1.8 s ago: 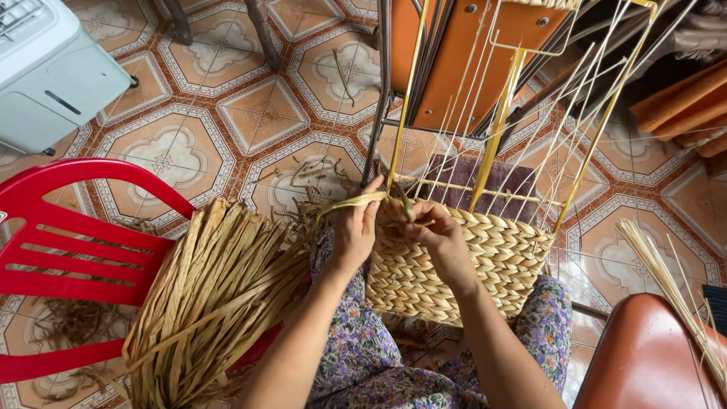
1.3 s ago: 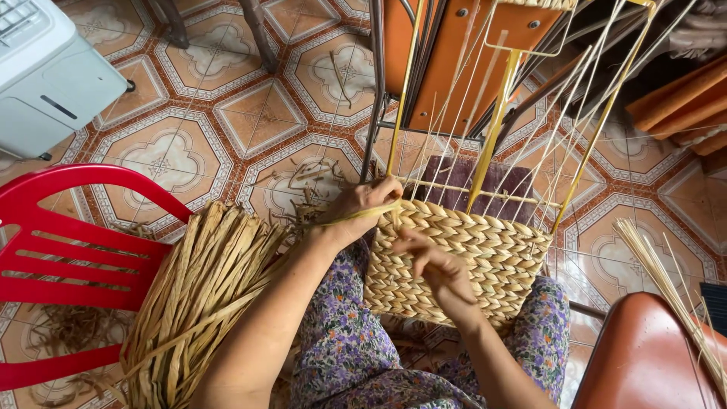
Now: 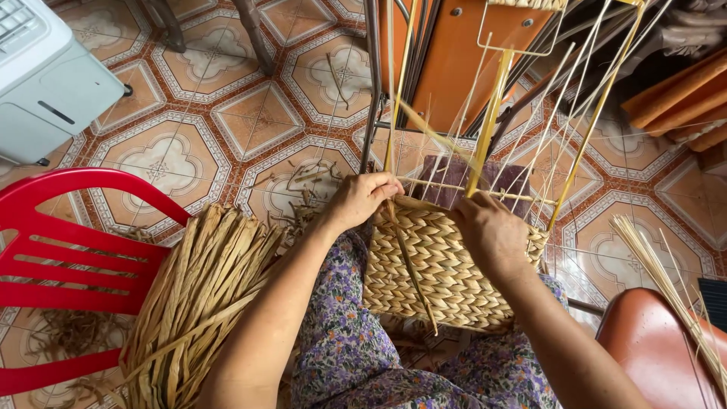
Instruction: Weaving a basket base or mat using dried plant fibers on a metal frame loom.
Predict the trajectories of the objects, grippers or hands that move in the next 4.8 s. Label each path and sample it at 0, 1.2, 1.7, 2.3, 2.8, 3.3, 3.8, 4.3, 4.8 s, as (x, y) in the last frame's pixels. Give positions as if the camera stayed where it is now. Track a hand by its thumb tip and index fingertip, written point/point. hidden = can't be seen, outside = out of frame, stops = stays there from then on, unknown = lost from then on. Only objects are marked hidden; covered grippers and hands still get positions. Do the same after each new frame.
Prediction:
short dried fiber strand: (437, 208) (445, 215) hidden hidden (435, 209) (485, 208) (505, 205) (525, 220) (545, 207)
short dried fiber strand: (409, 264) hidden hidden hidden hidden hidden (448, 246) (450, 240) hidden
left hand: (398, 189)/(402, 189) (399, 194)/(403, 190) (405, 199)/(410, 197) (414, 191)/(414, 194) (410, 181)/(408, 182) (414, 191)/(413, 189) (422, 194)/(420, 195) (416, 185)/(418, 186) (431, 210)/(434, 206)
right hand: (455, 212)/(465, 215) (420, 188)/(421, 177) (421, 208)/(432, 192) (433, 204)/(446, 212) (424, 230)/(430, 226) (442, 198)/(437, 196) (471, 201)/(455, 191) (471, 213)/(479, 214) (440, 209)/(442, 205)

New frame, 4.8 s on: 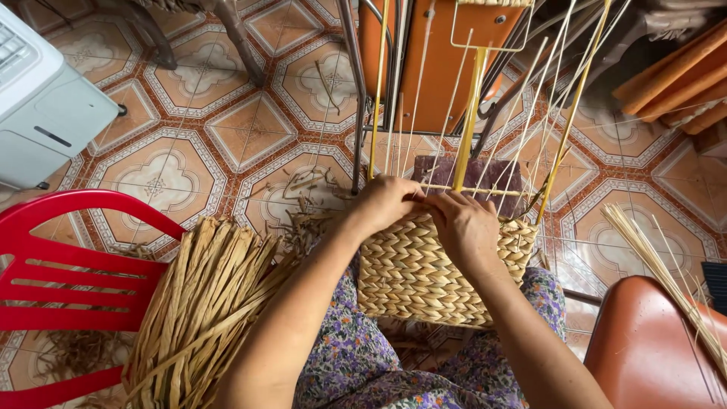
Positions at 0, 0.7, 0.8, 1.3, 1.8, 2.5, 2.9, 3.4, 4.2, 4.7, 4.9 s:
short dried fiber strand: hidden hidden hidden (439, 209) (460, 246) stops
long dried fiber strand: hidden hidden hidden hidden hidden hidden (224, 305) (336, 258) (447, 255) (427, 265) (414, 249)
long dried fiber strand: hidden hidden hidden hidden hidden hidden hidden (319, 251) (425, 232) (389, 248) (327, 257)
left hand: (421, 209)/(423, 204) (417, 193)/(417, 192) (417, 191)/(420, 195) (421, 188)/(426, 191) (259, 259)/(256, 252) (235, 270)/(242, 272) (255, 274)/(252, 269) (324, 272)/(322, 272) (331, 260)/(339, 258) (311, 253)/(313, 238) (416, 262)/(411, 238)
right hand: (429, 208)/(432, 204) (443, 200)/(438, 201) (437, 206)/(433, 203) (465, 210)/(477, 215) (504, 284)/(504, 286) (504, 269)/(503, 262) (470, 275)/(466, 267) (364, 248)/(357, 235) (522, 210)/(518, 211) (485, 218)/(483, 222) (447, 226)/(440, 226)

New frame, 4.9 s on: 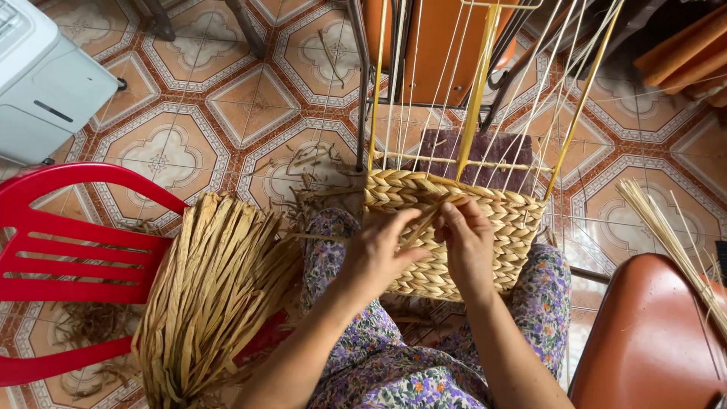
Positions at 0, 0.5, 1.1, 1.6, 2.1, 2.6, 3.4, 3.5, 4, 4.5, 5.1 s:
long dried fiber strand: (418, 229) (539, 226) (589, 275) (553, 254) (687, 238) (563, 255) (572, 253) (574, 254) (556, 269) (519, 254) (542, 264)
long dried fiber strand: (329, 237) (232, 206) (347, 183) (441, 197) (500, 216) (559, 234) (551, 212) (558, 214) (534, 234) (491, 229) (532, 237)
left hand: (420, 242)/(415, 218) (221, 221)/(225, 215) (339, 197)/(344, 200) (445, 223)/(450, 215) (419, 184)/(418, 175) (421, 184)/(418, 182) (431, 178)/(437, 177) (433, 181)/(437, 181) (428, 180)/(431, 177) (447, 185)/(452, 181) (449, 177)/(446, 169)
right hand: (452, 205)/(445, 205) (644, 208)/(637, 197) (611, 217)/(605, 213) (471, 205)/(463, 188) (531, 187)/(524, 183) (443, 183)/(445, 173) (460, 198)/(463, 199) (468, 180)/(470, 177) (458, 170)/(455, 168) (484, 195)/(486, 185) (460, 218)/(470, 214)

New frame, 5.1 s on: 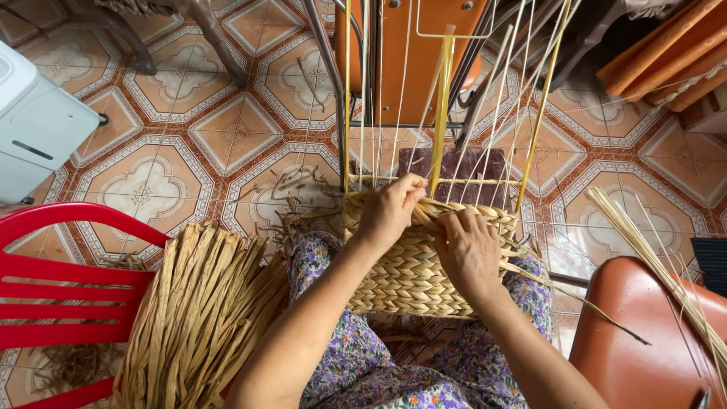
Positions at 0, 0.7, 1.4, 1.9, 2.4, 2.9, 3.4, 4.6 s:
woven fiber panel on yellow metal frame: (429, 223) (429, 221) (428, 221) (430, 217) (426, 215) (424, 226) (423, 225) (421, 238)
long dried fiber strand: (517, 268) (515, 206) (513, 174) (496, 160) (463, 168) (461, 187) (461, 197) (442, 215)
long dried fiber strand: (505, 242) (498, 186) (484, 167) (485, 142) (391, 171) (365, 175) (365, 185) (376, 212)
left hand: (423, 189)/(420, 181) (427, 201)/(421, 199) (415, 194)/(417, 197) (423, 195)/(421, 189) (419, 198)/(414, 187) (418, 205)/(409, 204) (416, 206)/(408, 207) (410, 205)/(405, 200)
right hand: (437, 228)/(446, 223) (443, 205)/(458, 202) (445, 194)/(446, 190) (441, 189)/(452, 180) (436, 192)/(438, 192) (435, 200)/(440, 199) (430, 206)/(434, 203) (485, 195)/(468, 204)

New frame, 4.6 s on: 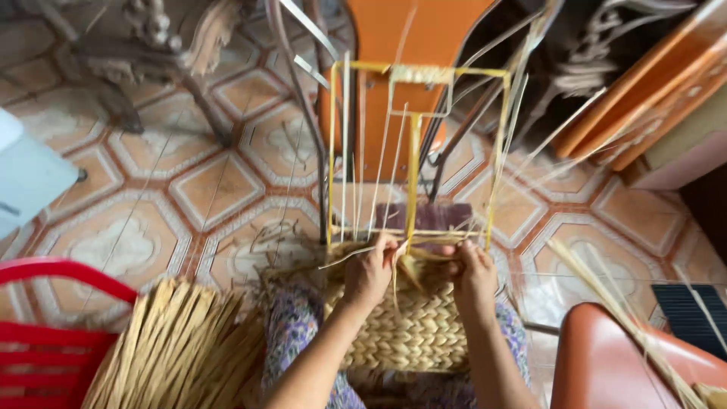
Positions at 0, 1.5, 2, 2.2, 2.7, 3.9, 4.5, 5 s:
woven fiber panel on yellow metal frame: (407, 278) (410, 259) (413, 259) (413, 259) (412, 260) (415, 255) (417, 251) (416, 249)
long dried fiber strand: (426, 256) (469, 246) (499, 258) (522, 266) (519, 305) (440, 279) (453, 290) (453, 290)
long dried fiber strand: (363, 252) (438, 280) (511, 267) (528, 282) (474, 217) hidden hidden hidden
left hand: (396, 245)/(391, 241) (340, 227)/(339, 226) (397, 249)/(425, 243) (417, 239)/(426, 234) (415, 234)/(422, 231) (268, 252)/(265, 242) (228, 321)/(224, 308) (236, 300)/(238, 295)
right hand: (466, 236)/(451, 246) (568, 256)/(553, 249) (437, 265)/(444, 262) (448, 243)/(451, 238) (450, 228)/(447, 228) (453, 262)/(452, 251) (458, 260)/(454, 252) (459, 259)/(453, 253)

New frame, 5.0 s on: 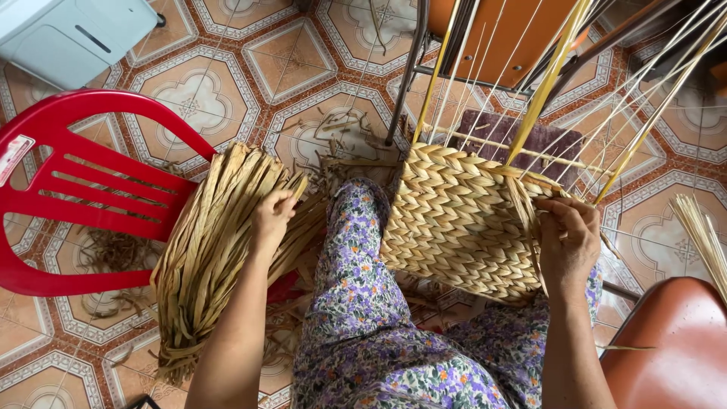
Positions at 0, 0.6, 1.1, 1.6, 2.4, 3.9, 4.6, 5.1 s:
woven fiber panel on yellow metal frame: (498, 191) (495, 195) (495, 198) (494, 196) (493, 198) (490, 198) (490, 200) (484, 202)
long dried fiber strand: (527, 222) (527, 222) (527, 222) (527, 222) (634, 194) (560, 254) (643, 184) (570, 234)
long dried fiber strand: (290, 199) (617, 231) (621, 241) (611, 222) (627, 149) (623, 236) (649, 185) (635, 180)
left hand: (293, 201)/(295, 197) (501, 202)/(502, 194) (520, 178)/(517, 174) (516, 185)/(517, 180) (522, 178)/(513, 171) (529, 168)/(528, 163) (530, 178)/(526, 181) (537, 184)/(542, 182)
right hand: (547, 213)/(543, 205) (705, 254)/(703, 229) (582, 206)/(587, 197) (528, 186)/(534, 176) (564, 191)/(566, 183) (566, 218)/(581, 211) (583, 195)/(586, 187) (643, 189)/(633, 191)

